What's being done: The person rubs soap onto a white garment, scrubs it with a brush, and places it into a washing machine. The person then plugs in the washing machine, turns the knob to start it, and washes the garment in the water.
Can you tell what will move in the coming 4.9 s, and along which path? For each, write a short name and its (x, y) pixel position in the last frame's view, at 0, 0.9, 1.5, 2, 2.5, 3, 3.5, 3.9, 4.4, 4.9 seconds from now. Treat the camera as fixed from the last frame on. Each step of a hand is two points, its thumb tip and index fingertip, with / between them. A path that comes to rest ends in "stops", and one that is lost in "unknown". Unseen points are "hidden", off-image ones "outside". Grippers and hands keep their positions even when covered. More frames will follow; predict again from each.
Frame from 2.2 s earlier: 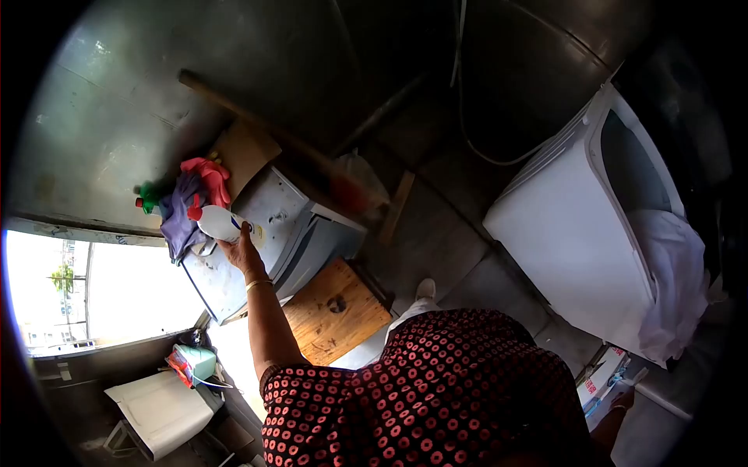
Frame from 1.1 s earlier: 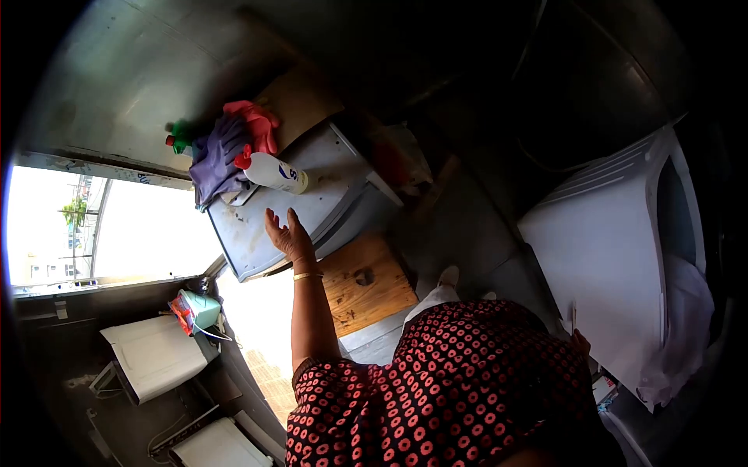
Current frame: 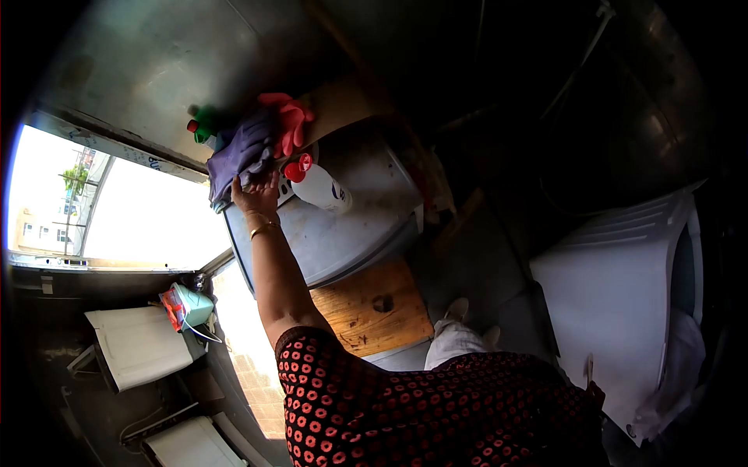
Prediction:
cream scrub brush: (589, 370) (583, 371) (582, 375) (586, 393) (591, 405) (573, 394) (580, 370) (622, 426) (670, 395) (669, 380)
pale green soap bar: hidden hidden hidden hidden hidden hidden (461, 311) (642, 394) (683, 336) (692, 327)
bundle of purple cloth and red gloves: (251, 145) (247, 133) (255, 130) (262, 130) (267, 129) (290, 130) stops
left hand: (234, 174)/(257, 162) (258, 157)/(257, 148) (280, 152)/(282, 142) (287, 126)/(291, 126) (285, 129)/(287, 127) (256, 173)/(258, 170) (467, 304)/(468, 301) (646, 389)/(651, 384) (683, 332)/(686, 332) (688, 325)/(691, 328)
right hand: (581, 395)/(584, 388) (584, 391)/(582, 385) (585, 393)/(583, 391) (588, 408)/(586, 410) (592, 420)/(592, 420) (572, 409)/(574, 405) (568, 395)/(576, 382) (600, 449)/(613, 440) (650, 418)/(661, 412) (653, 401)/(663, 395)

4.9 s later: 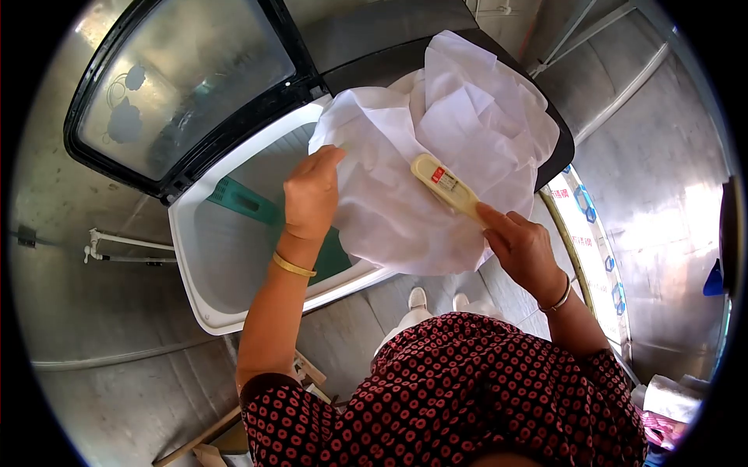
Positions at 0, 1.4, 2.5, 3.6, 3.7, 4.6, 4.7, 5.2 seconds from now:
cream scrub brush: (452, 190) (448, 156) (453, 180) (450, 181) (451, 186) (569, 108) (573, 109) (580, 122)
pale green soap bar: (340, 153) hidden (339, 201) (367, 162) (379, 164) (546, 113) (536, 102) (541, 149)
white garment: (430, 161) (430, 161) (430, 161) (430, 161) (430, 161) (430, 161) (453, 125) (454, 133)
left hand: (336, 169)/(341, 157) (321, 154)/(326, 141) (330, 196)/(330, 187) (351, 172)/(361, 157) (361, 177)/(371, 165) (539, 123)/(545, 115) (528, 114)/(534, 107) (533, 157)/(540, 147)
right hand: (489, 236)/(482, 208) (492, 189)/(479, 168) (497, 215)/(483, 190) (494, 218)/(481, 194) (496, 225)/(484, 198) (590, 137)/(582, 122) (593, 140)/(584, 127) (602, 152)/(596, 135)

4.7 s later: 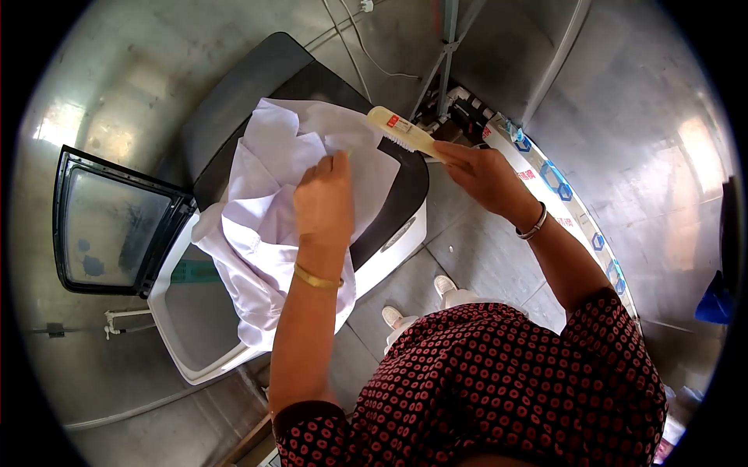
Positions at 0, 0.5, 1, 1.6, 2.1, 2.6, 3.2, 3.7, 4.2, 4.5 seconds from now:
cream scrub brush: (409, 134) (408, 158) (388, 201) (386, 166) (408, 178) (429, 191) (395, 179) (182, 328) (251, 315) (275, 310)
pale green soap bar: (346, 154) (349, 223) (330, 249) (329, 249) (363, 190) (353, 211) (304, 264) (231, 405) (274, 432) (279, 425)
white garment: (280, 210) (290, 212) (291, 221) (294, 224) (290, 223) (290, 221) (300, 237) stops
left hand: (336, 177)/(340, 165) (336, 238)/(344, 222) (321, 267)/(322, 252) (318, 264)/(316, 246) (350, 221)/(354, 200) (351, 232)/(356, 222) (292, 285)/(294, 270) (236, 415)/(228, 410) (274, 438)/(271, 433) (280, 430)/(276, 425)
right hand: (450, 167)/(437, 149) (459, 186)/(443, 165) (442, 211)/(420, 196) (438, 175)/(415, 165) (461, 196)/(441, 178) (478, 217)/(463, 198) (451, 225)/(415, 190) (187, 310)/(189, 312) (266, 287)/(269, 280) (280, 311)/(285, 309)

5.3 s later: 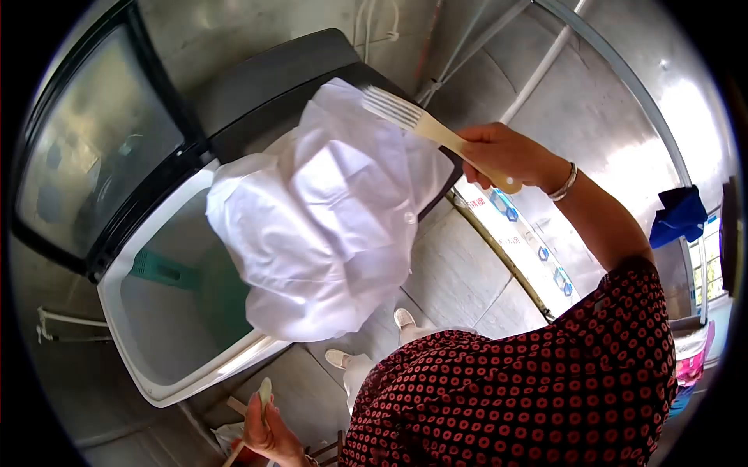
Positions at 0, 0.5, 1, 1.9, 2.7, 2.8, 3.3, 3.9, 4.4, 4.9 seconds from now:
cream scrub brush: (430, 128) (457, 140) (465, 150) (448, 134) (453, 129) (452, 130) (461, 126) (450, 110) (452, 117) (454, 126)
pale green soap bar: (265, 392) (429, 189) hidden hidden hidden hidden (420, 145) hidden hidden hidden
white garment: (330, 216) (330, 216) (322, 184) (326, 187) (324, 186) (324, 186) (328, 180) (320, 172) stops
left hand: (262, 406)/(251, 392) (420, 207)/(430, 190) (417, 147)/(424, 139) (416, 180)/(420, 171) (422, 155)/(425, 147) (423, 152)/(426, 143) (422, 161)/(425, 153) (410, 128)/(414, 115) (415, 139)/(418, 137) (410, 135)/(413, 129)
right hand: (463, 146)/(449, 154) (492, 168)/(479, 151) (496, 182)/(483, 165) (484, 160)/(470, 140) (489, 143)/(474, 128) (490, 144)/(474, 129) (496, 144)/(482, 128) (483, 129)/(469, 114) (485, 129)/(472, 119) (489, 139)/(475, 127)

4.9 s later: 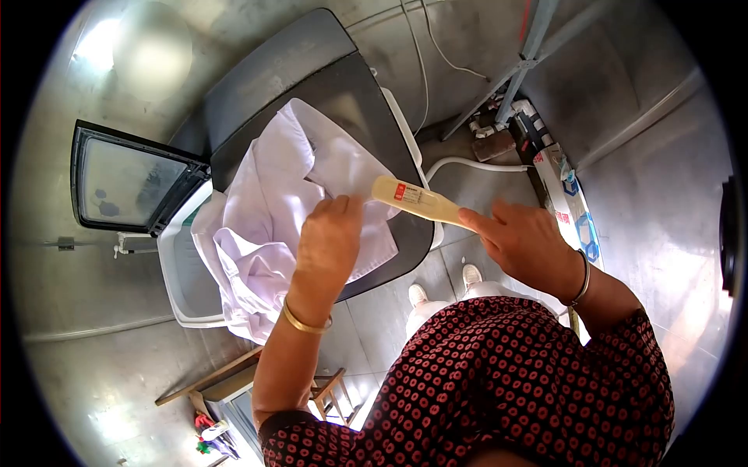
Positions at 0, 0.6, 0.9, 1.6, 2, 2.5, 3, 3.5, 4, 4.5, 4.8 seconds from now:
cream scrub brush: (425, 203) (428, 206) (426, 208) (428, 215) (390, 191) (396, 214) (419, 204) (422, 189) (427, 191) stops
pale green soap bar: hidden hidden (342, 158) (349, 178) (351, 235) (349, 253) (355, 260) (349, 247) (372, 235) (372, 229) (373, 244)
white garment: (286, 210) (284, 209) (285, 210) (284, 217) (295, 222) (285, 226) (291, 223) (292, 223) (303, 214) stops
left hand: (347, 208)/(355, 197) (345, 184)/(350, 180) (337, 180)/(338, 180) (338, 194)/(344, 187) (341, 248)/(347, 236) (338, 265)/(344, 255) (340, 268)/(347, 257) (340, 266)/(346, 254) (364, 253)/(371, 239) (364, 250)/(369, 246) (365, 261)/(370, 250)
right hand: (492, 236)/(466, 212) (493, 237)/(470, 216) (492, 240)/(471, 219) (493, 247)/(471, 225) (458, 209)/(427, 192) (479, 232)/(444, 216) (500, 226)/(469, 208) (493, 211)/(463, 194) (497, 214)/(472, 195) stops

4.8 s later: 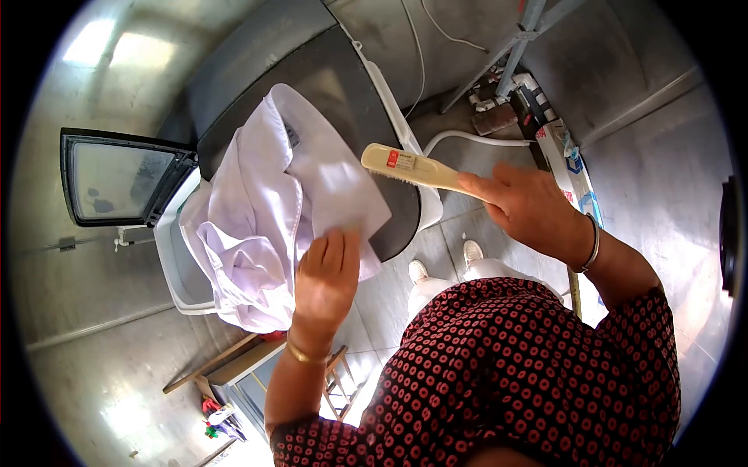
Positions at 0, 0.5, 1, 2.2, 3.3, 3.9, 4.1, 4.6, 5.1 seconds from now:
cream scrub brush: (416, 169) (393, 199) (407, 209) (415, 212) (387, 242) stops
pale green soap bar: (354, 230) hidden hidden (326, 145) (326, 170) hidden hidden hidden hidden
left hand: (347, 248)/(351, 236) (335, 242)/(340, 236) (326, 207)/(327, 213) (325, 159)/(326, 158) (315, 186)/(320, 184) (294, 145)/(296, 146) (313, 169)/(314, 173) (311, 156)/(309, 160) (308, 163)/(309, 163)
right hand: (494, 196)/(464, 173) (477, 223)/(448, 201) (490, 236)/(457, 211) (493, 245)/(469, 218) (468, 260)/(431, 238) (471, 264)/(435, 241) stops

